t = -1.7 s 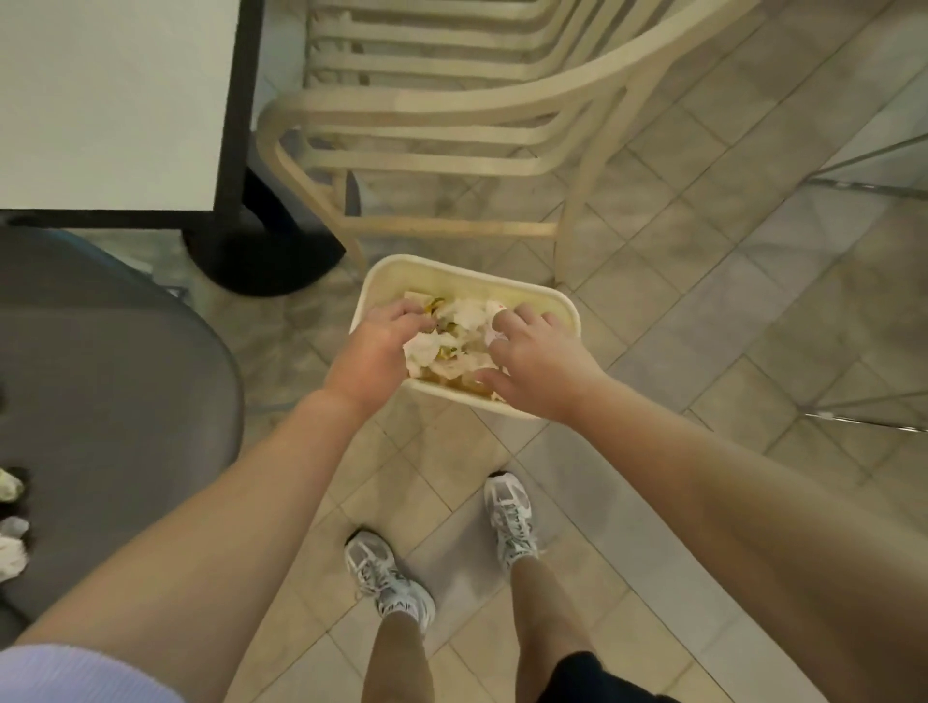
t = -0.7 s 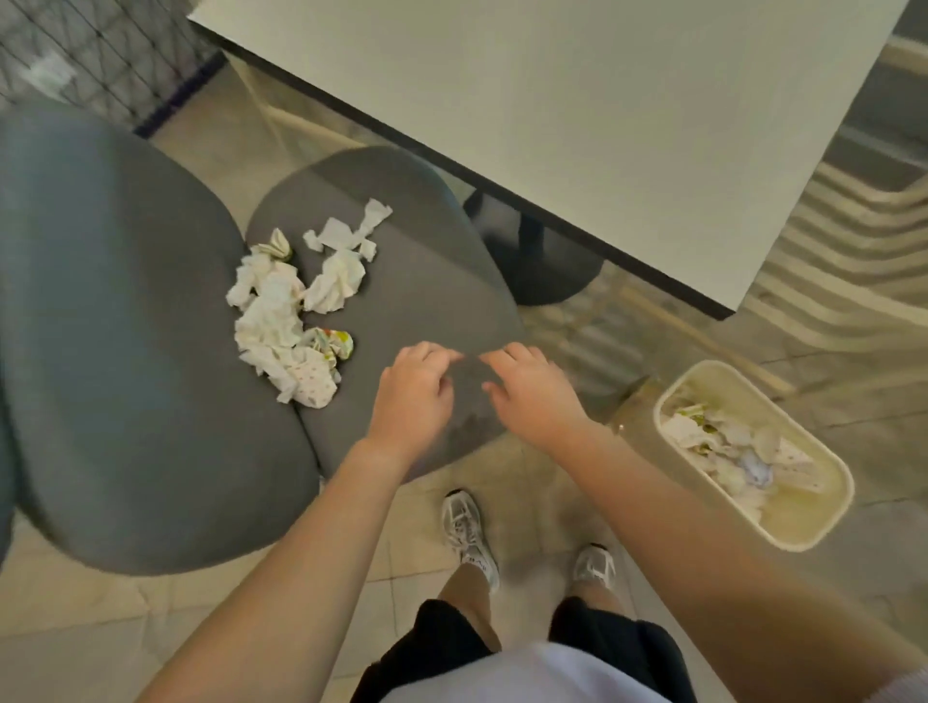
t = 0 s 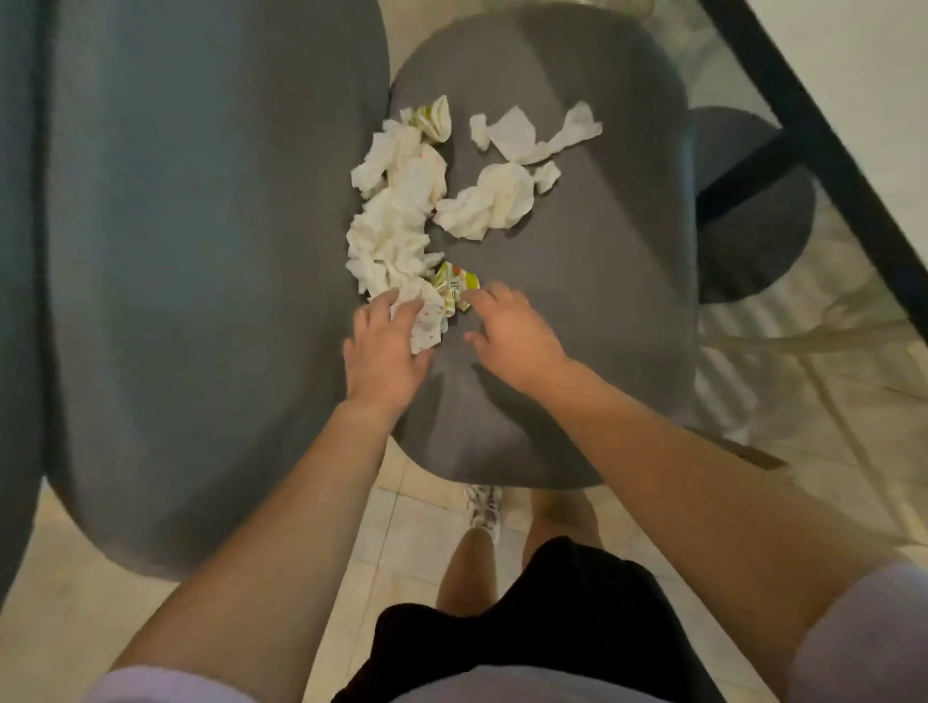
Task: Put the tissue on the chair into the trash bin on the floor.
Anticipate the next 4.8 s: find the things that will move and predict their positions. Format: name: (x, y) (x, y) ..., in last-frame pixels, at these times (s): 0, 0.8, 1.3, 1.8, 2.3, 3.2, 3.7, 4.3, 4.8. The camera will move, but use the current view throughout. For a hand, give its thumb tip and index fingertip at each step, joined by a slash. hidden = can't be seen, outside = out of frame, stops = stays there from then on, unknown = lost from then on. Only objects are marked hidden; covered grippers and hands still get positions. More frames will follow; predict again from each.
speckled paper and tissue bunch: (420, 315) (443, 320) (461, 348) (546, 421) (908, 637) (917, 695) hidden hidden hidden
flattened green patterned paper cup: (457, 284) (479, 314) (522, 346) (615, 418) (856, 592) (890, 679) (897, 693) stops
curled white tissue: hidden hidden hidden hidden (443, 298) (443, 298) (443, 298) (443, 298) (464, 281)
crumpled brown paper: hidden hidden hidden hidden (401, 312) (401, 312) (401, 312) (401, 312) (420, 309)
left hand: (428, 348)/(417, 296) (443, 344)/(428, 318) (451, 385)/(434, 373) (548, 461)/(513, 442) (862, 644)/(886, 639) (891, 652)/outside (800, 635)/(834, 614) (503, 379)/(520, 342) (456, 325)/(478, 275)
right hand: (473, 330)/(466, 290) (491, 325)/(477, 294) (540, 378)/(532, 324) (647, 480)/(660, 414) outside outside outside (582, 405)/(598, 355) (486, 346)/(475, 309)

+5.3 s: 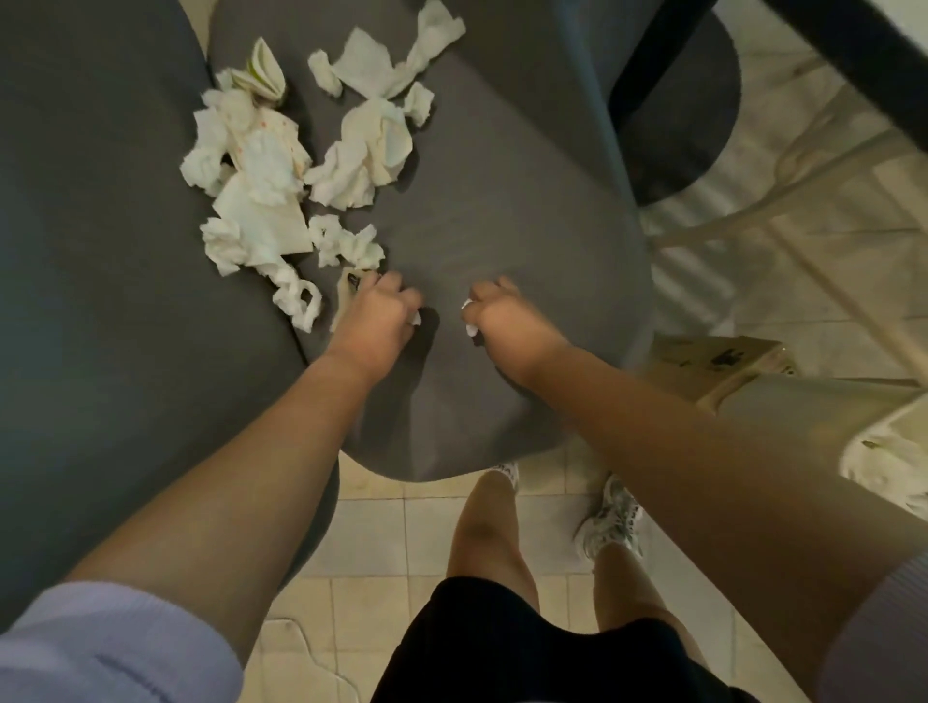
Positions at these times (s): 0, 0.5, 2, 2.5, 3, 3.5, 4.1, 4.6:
small white tissue scrap: (470, 317) (585, 372) hidden hidden hidden hidden hidden hidden
curled white tissue: (410, 313) (564, 360) hidden hidden hidden hidden hidden hidden
crumpled brown paper: (347, 294) (459, 337) (452, 325) stops
left hand: (399, 315)/(408, 300) (553, 385)/(569, 377) (905, 493)/(883, 456) (854, 502)/(836, 454) (806, 482)/(795, 436) outside (666, 385)/(687, 341) (415, 334)/(427, 295)
right hand: (489, 319)/(475, 317) (613, 388)/(580, 373) outside/(919, 527) (904, 547)/(892, 492) (845, 497)/(837, 460) outside (759, 424)/(745, 364) (477, 349)/(468, 302)

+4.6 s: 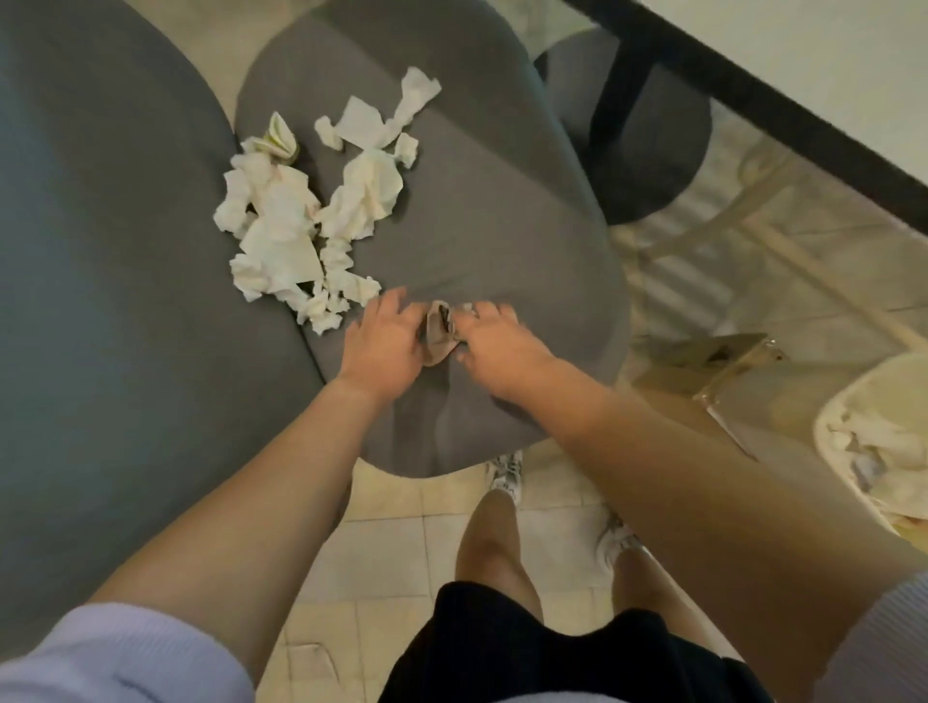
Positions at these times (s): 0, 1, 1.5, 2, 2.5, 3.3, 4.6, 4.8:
crumpled brown paper: (442, 330) (438, 362) (480, 374) (631, 355) (882, 458) outside stops
crumpled white tissue wad: (348, 291) (361, 306) (441, 354) (587, 360) (912, 445) hidden hidden hidden
left hand: (411, 339)/(420, 305) (372, 317)/(348, 290) (424, 358)/(433, 348) (569, 365)/(584, 357) (900, 438)/outside outside (316, 287)/(330, 246) (335, 268)/(346, 224)
right hand: (465, 346)/(456, 308) (447, 364)/(426, 342) (494, 363)/(474, 347) (653, 417)/(633, 384) outside outside (389, 259)/(381, 234) (392, 242)/(371, 212)

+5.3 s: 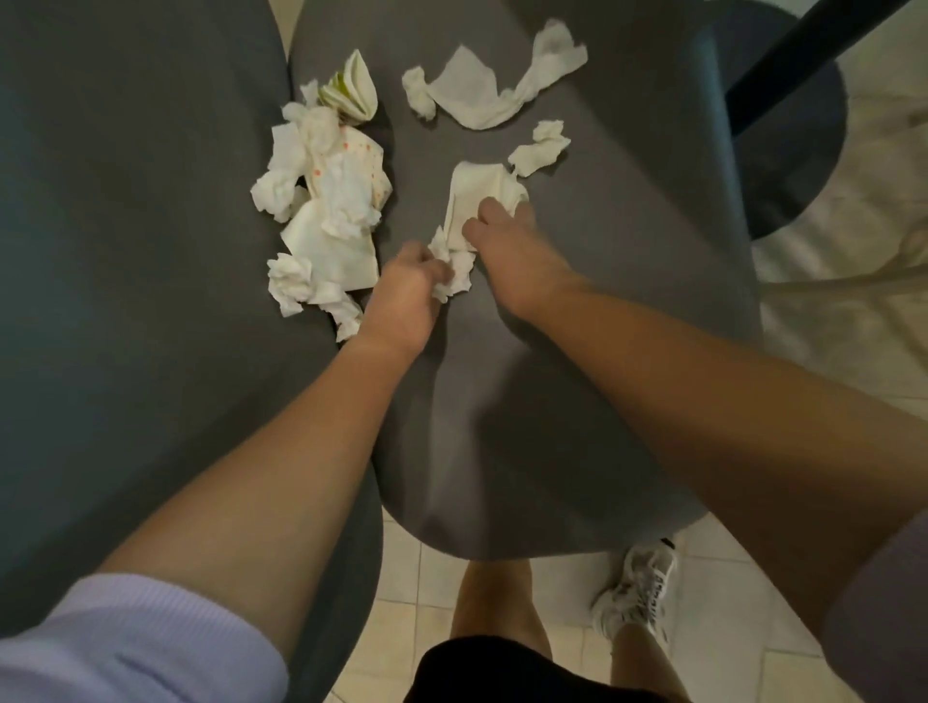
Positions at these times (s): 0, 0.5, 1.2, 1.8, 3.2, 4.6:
large crumpled white tissue: (471, 217) (597, 296) outside outside stops
long twisted white tissue: (492, 85) (492, 85) (492, 85) (492, 85) (484, 91) (881, 451)
small crumpled tissue ball: (539, 148) (539, 148) (539, 148) (539, 148) (527, 153) (895, 503)
left hand: (427, 286)/(443, 272) (522, 377)/(539, 358) outside outside (471, 135)/(484, 73) outside
right hand: (510, 246)/(481, 230) (654, 351)/(616, 317) outside outside (531, 203)/(525, 138) outside

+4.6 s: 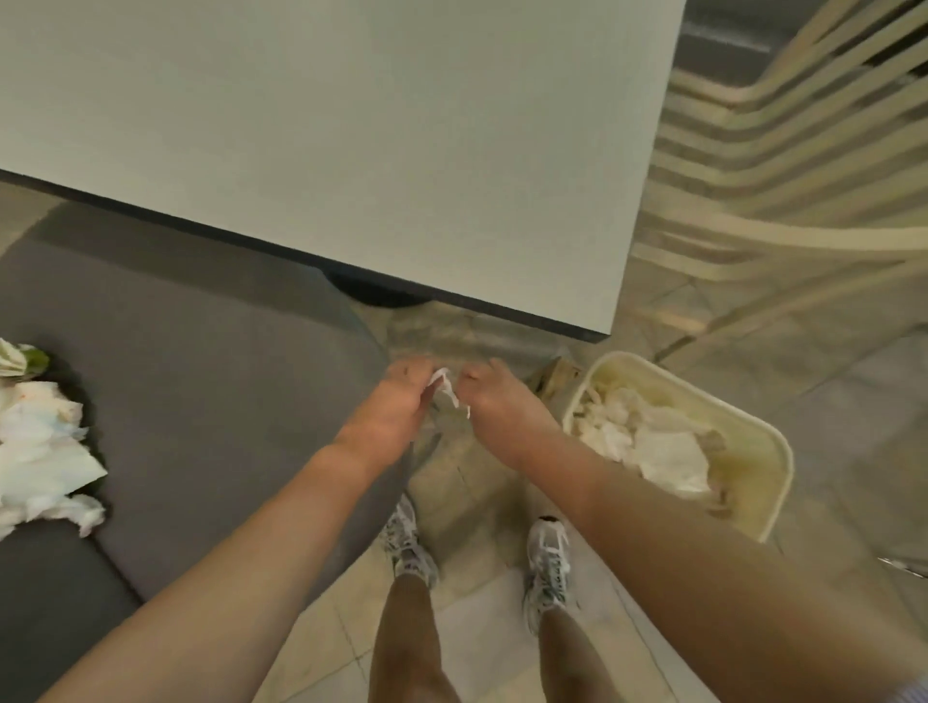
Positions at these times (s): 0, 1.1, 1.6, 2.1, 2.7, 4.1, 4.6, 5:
flat white napkin: (55, 473) (55, 473) (55, 473) (55, 473) (55, 473) (186, 440) (197, 441) (272, 447)
crushed orange-speckled paper cup: (44, 399) (44, 399) (44, 399) (44, 399) (44, 399) (54, 389) (100, 381) (224, 368)
small twisted tissue strip: hidden hidden hidden hidden hidden (153, 340) (152, 402) (165, 368)
left hand: (434, 380)/(438, 373) (608, 435)/(622, 409) (341, 450)/(357, 419) (128, 450)/(148, 416) (97, 495)/(70, 449) (165, 477)/(154, 439) (181, 474)/(168, 433) (261, 471)/(252, 433)
right hand: (486, 397)/(455, 379) (656, 483)/(653, 467) (396, 409)/(384, 390) (171, 405)/(170, 395) (75, 422)/(10, 408) (85, 393)/(74, 385) (129, 384)/(126, 379) (244, 376)/(243, 364)

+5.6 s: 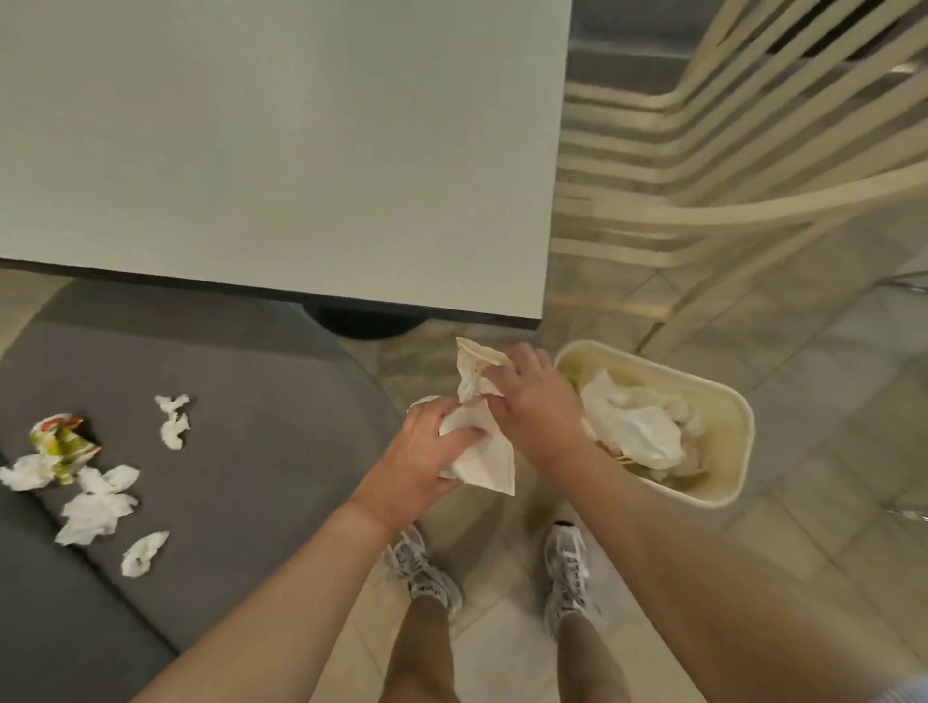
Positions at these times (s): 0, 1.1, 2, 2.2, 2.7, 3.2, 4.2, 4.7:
flat white napkin: (476, 446) (609, 420) (609, 408) (608, 405) (608, 405) hidden hidden hidden
crushed orange-speckled paper cup: (480, 362) (640, 404) (661, 409) (661, 409) hidden hidden hidden hidden
small twisted tissue strip: (174, 420) (174, 420) (174, 420) (174, 420) (174, 420) (174, 420) (191, 449) (234, 454)
crumpled white tissue: (97, 504) (97, 504) (97, 504) (97, 504) (97, 504) (97, 504) (48, 509) (156, 547)
left hand: (469, 479)/(485, 430) (594, 431)/(611, 406) (568, 416)/(570, 388) (467, 431)/(465, 397) (214, 508)/(196, 455) (171, 531)/(124, 466) (44, 495)/(69, 516) (180, 539)/(136, 521)
right hand: (503, 408)/(495, 393) (638, 439)/(639, 423) (599, 440)/(606, 425) (514, 435)/(519, 422) (227, 457)/(218, 414) (172, 457)/(153, 414) (211, 456)/(204, 459) (258, 459)/(245, 464)

